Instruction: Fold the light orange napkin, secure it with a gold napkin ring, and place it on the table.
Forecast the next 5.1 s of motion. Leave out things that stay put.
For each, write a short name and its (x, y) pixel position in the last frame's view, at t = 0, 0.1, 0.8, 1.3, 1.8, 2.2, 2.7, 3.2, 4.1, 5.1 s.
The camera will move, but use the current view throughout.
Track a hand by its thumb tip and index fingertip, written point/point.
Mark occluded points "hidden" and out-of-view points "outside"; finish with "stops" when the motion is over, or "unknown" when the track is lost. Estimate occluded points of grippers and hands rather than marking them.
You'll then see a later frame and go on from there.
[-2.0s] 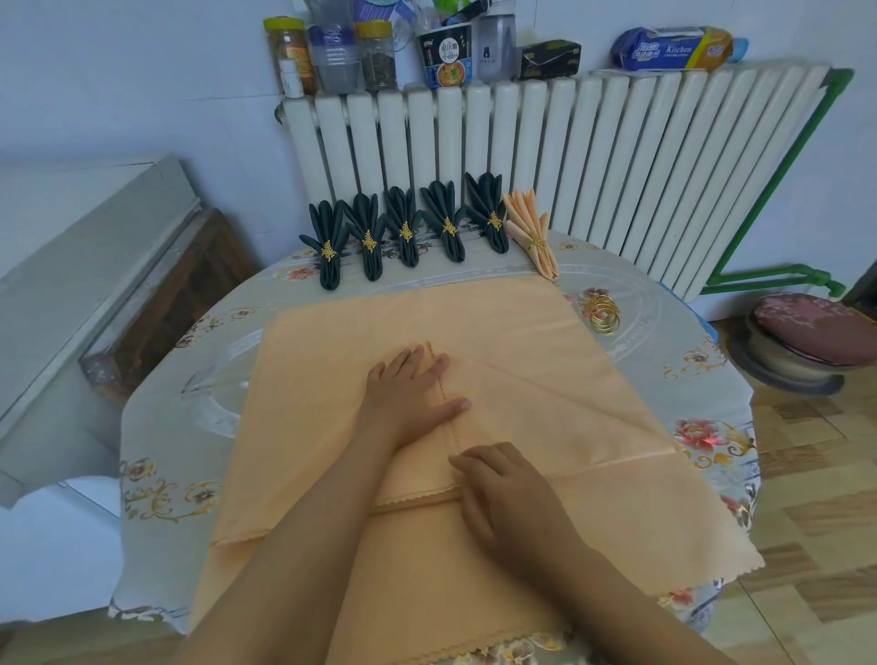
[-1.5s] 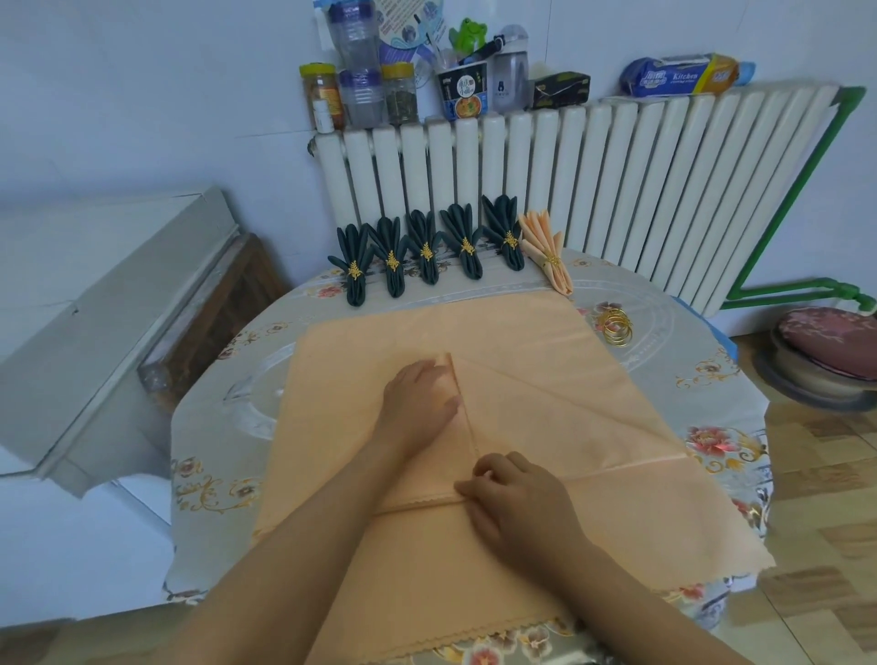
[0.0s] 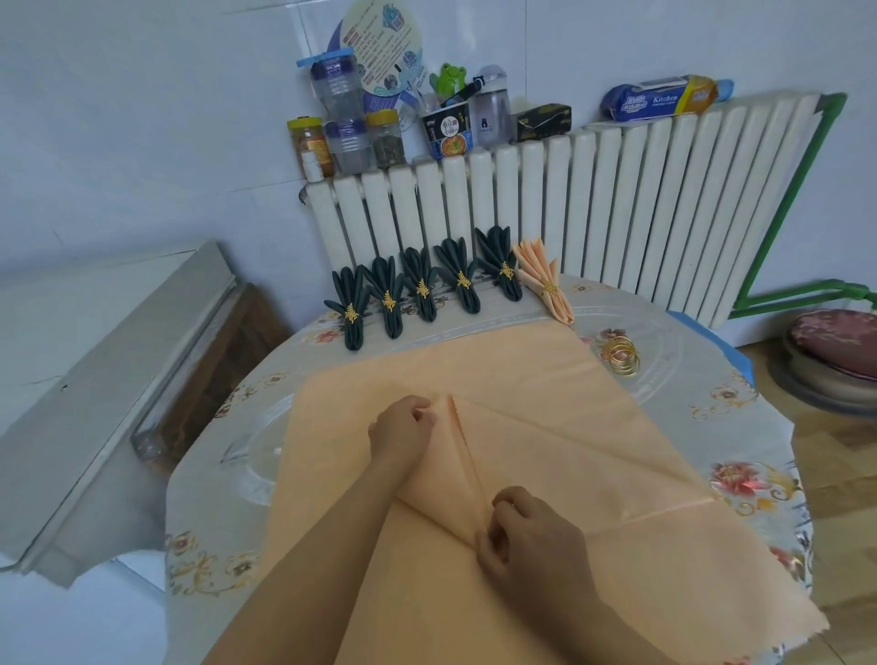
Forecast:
light orange cloth napkin: (493, 466) (492, 463) (509, 460) (504, 470) (512, 473) (503, 473) (487, 488) (468, 484) (469, 484) (461, 529)
left hand: (427, 411)/(426, 399) (426, 408)/(426, 395) (460, 434)/(464, 428) (501, 524)/(499, 513) (527, 538)/(523, 528) (518, 528)/(516, 525) (524, 550)/(505, 554) (506, 543)/(499, 499) (469, 516)/(484, 506) (500, 629)/(491, 571)
right hand: (480, 537)/(500, 546) (479, 537)/(498, 543) (487, 523)/(493, 534) (532, 550)/(520, 539) (574, 545)/(563, 535) (613, 526)/(609, 527) (543, 437)/(528, 440) (487, 450)/(475, 437) (478, 582)/(480, 566) (533, 595)/(542, 588)

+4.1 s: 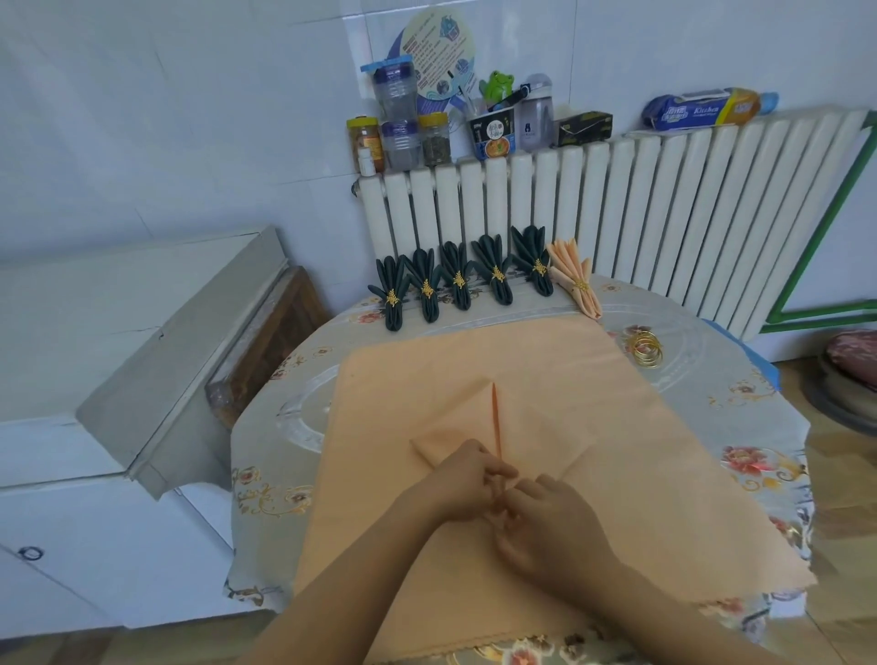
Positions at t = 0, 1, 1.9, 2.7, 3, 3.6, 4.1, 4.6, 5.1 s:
light orange cloth napkin: (499, 446) (491, 480) (482, 483) (493, 489) (505, 496) (503, 500) (502, 505) (497, 505) (496, 512)
left hand: (497, 474)/(509, 469) (521, 565)/(515, 519) (454, 479)/(436, 480) (529, 461)/(539, 450) (526, 458)/(529, 454) (510, 486)/(515, 484) (501, 494)/(501, 487) (498, 503)/(505, 466) (502, 504)/(488, 488)
right hand: (503, 525)/(505, 514) (552, 539)/(560, 537) (562, 531)/(549, 531) (539, 497)/(547, 503) (539, 538)/(557, 544) (554, 517)/(552, 500) (550, 535)/(558, 528) (533, 500)/(540, 466) (535, 501)/(544, 493)

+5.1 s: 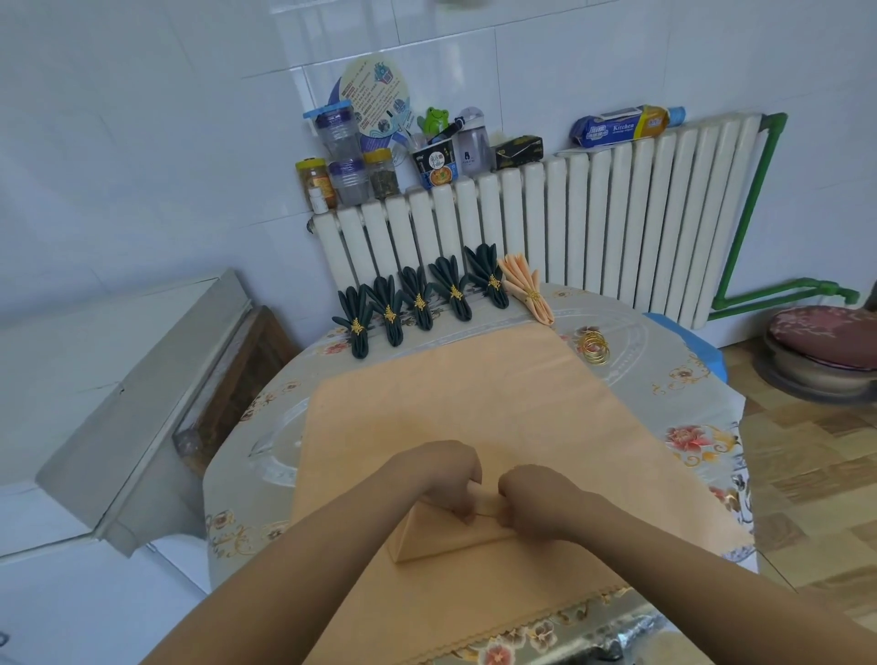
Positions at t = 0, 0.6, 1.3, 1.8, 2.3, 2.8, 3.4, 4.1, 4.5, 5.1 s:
light orange cloth napkin: (466, 518) (464, 511) (444, 502) (462, 511) (471, 485) (487, 405) (500, 356) (499, 389) (496, 434) (461, 437)
gold leaf napkin ring: hidden hidden hidden hidden hidden hidden (593, 343) (573, 389) (528, 436) (508, 490)
left hand: (470, 509)/(456, 496) (432, 499)/(434, 491) (428, 516)/(412, 458) (453, 515)/(447, 491) (452, 498)/(452, 497) (484, 397)/(481, 399) (500, 348)/(496, 356) (493, 380)/(495, 380) (511, 426)/(516, 424) (496, 477)/(502, 486)
right hand: (501, 502)/(511, 493) (497, 505)/(495, 493) (489, 487)/(481, 476) (502, 531)/(503, 522) (500, 489)/(506, 498) (528, 398)/(527, 394) (584, 344)/(610, 339) (558, 408)/(566, 379) (522, 463)/(527, 420) (491, 510)/(518, 471)

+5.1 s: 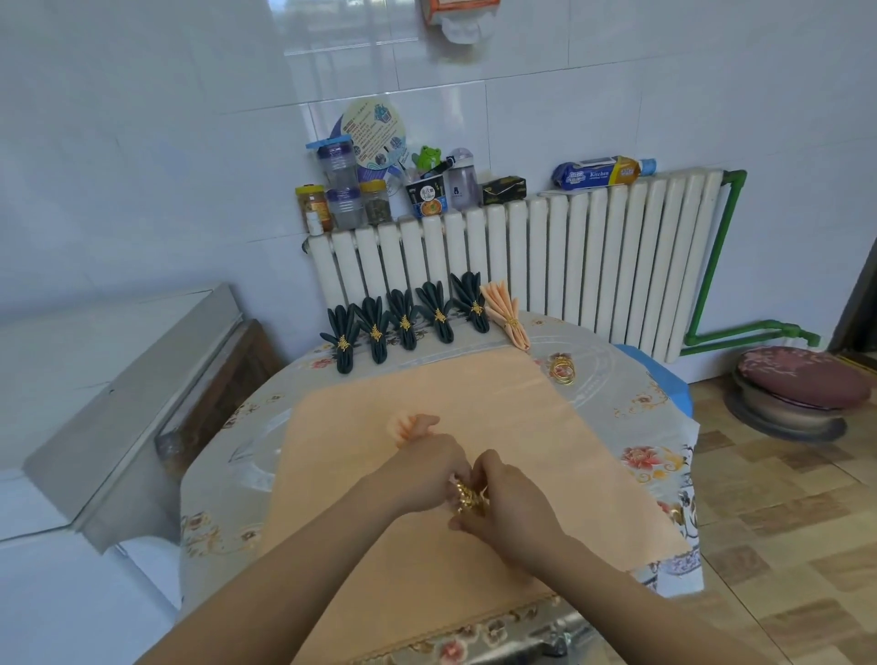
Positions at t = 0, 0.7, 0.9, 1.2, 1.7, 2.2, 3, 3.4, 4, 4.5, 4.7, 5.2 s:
light orange cloth napkin: (428, 446) (455, 516) (459, 506) (467, 433) (473, 341) (467, 328) stops
gold leaf napkin ring: (467, 496) (457, 515) (460, 505) (470, 437) (478, 347) (470, 331) stops
light orange cloth napkin: (445, 528) (445, 528) (445, 528) (445, 528) (445, 528) (445, 528) (445, 528) (445, 528) (446, 497) (450, 503) (453, 505) (442, 487)
left hand: (459, 486)/(464, 494) (437, 485)/(438, 498) (435, 476)/(434, 485) (440, 419)/(442, 425) (458, 338)/(460, 341) (451, 325)/(454, 326) (452, 347)/(452, 350) (444, 438)/(441, 442) (428, 612)/(424, 595) (412, 550)/(396, 561) (418, 549)/(401, 561) (402, 460)/(385, 469)
right hand: (452, 515)/(478, 479) (447, 482)/(458, 500) (453, 474)/(462, 487) (477, 417)/(481, 425) (482, 332)/(484, 337) (474, 314)/(477, 323) (473, 342)/(470, 343) (475, 429)/(472, 426) (501, 604)/(496, 569) (495, 533)/(509, 544) (500, 535)/(513, 539) (462, 438)/(475, 435)

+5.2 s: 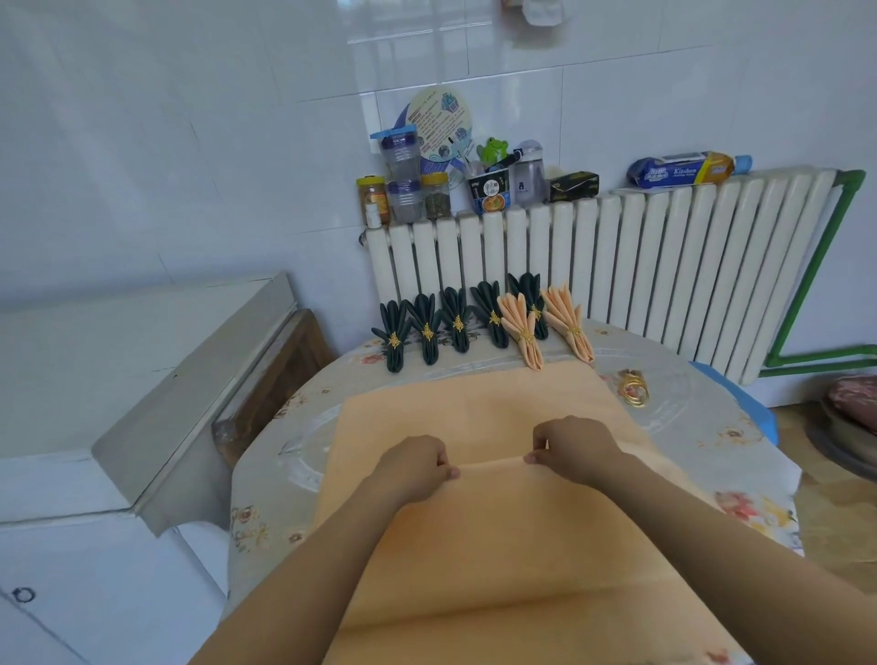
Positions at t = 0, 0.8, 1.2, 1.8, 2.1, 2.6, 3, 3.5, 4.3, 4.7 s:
light orange cloth napkin: (500, 500) (483, 521) (493, 521) (511, 510) (490, 507) (482, 505) (516, 480) (517, 479) (515, 473) (511, 488)
left hand: (457, 465)/(439, 473) (420, 402)/(422, 405) (448, 405)/(452, 383) (478, 418)/(475, 396) (422, 407)/(430, 395) (360, 406)/(369, 409) (461, 454)/(454, 444) (424, 489)/(422, 454) (434, 504)/(416, 465) (464, 456)/(462, 426)
right hand: (522, 450)/(535, 447) (491, 390)/(496, 392) (483, 393)/(493, 392) (557, 379)/(549, 372) (486, 429)/(481, 416) (475, 443)/(474, 430) (457, 431)/(449, 450) (475, 475)/(460, 469) (465, 483)/(473, 461) (471, 508)/(476, 503)

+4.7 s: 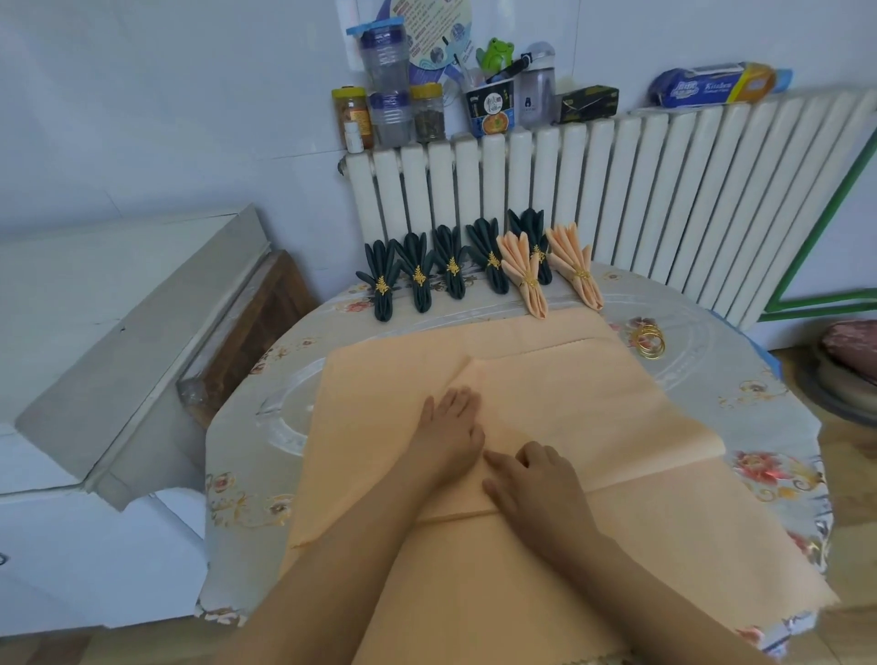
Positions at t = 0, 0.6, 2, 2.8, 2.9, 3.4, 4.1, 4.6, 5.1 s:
left hand: (477, 421)/(474, 387) (492, 391)/(487, 362) (503, 387)/(491, 358) (501, 384)/(489, 357) (500, 383)/(487, 357) (495, 377)/(480, 347) (499, 403)/(500, 389) (435, 506)/(432, 503) (438, 437)/(439, 443)
right hand: (488, 482)/(491, 473) (554, 382)/(537, 367) (524, 453)/(519, 454) (534, 485)/(538, 480) (535, 480)/(538, 484) (533, 466)/(530, 470) (514, 490)/(525, 499) (510, 493)/(523, 499) (502, 490)/(517, 497)

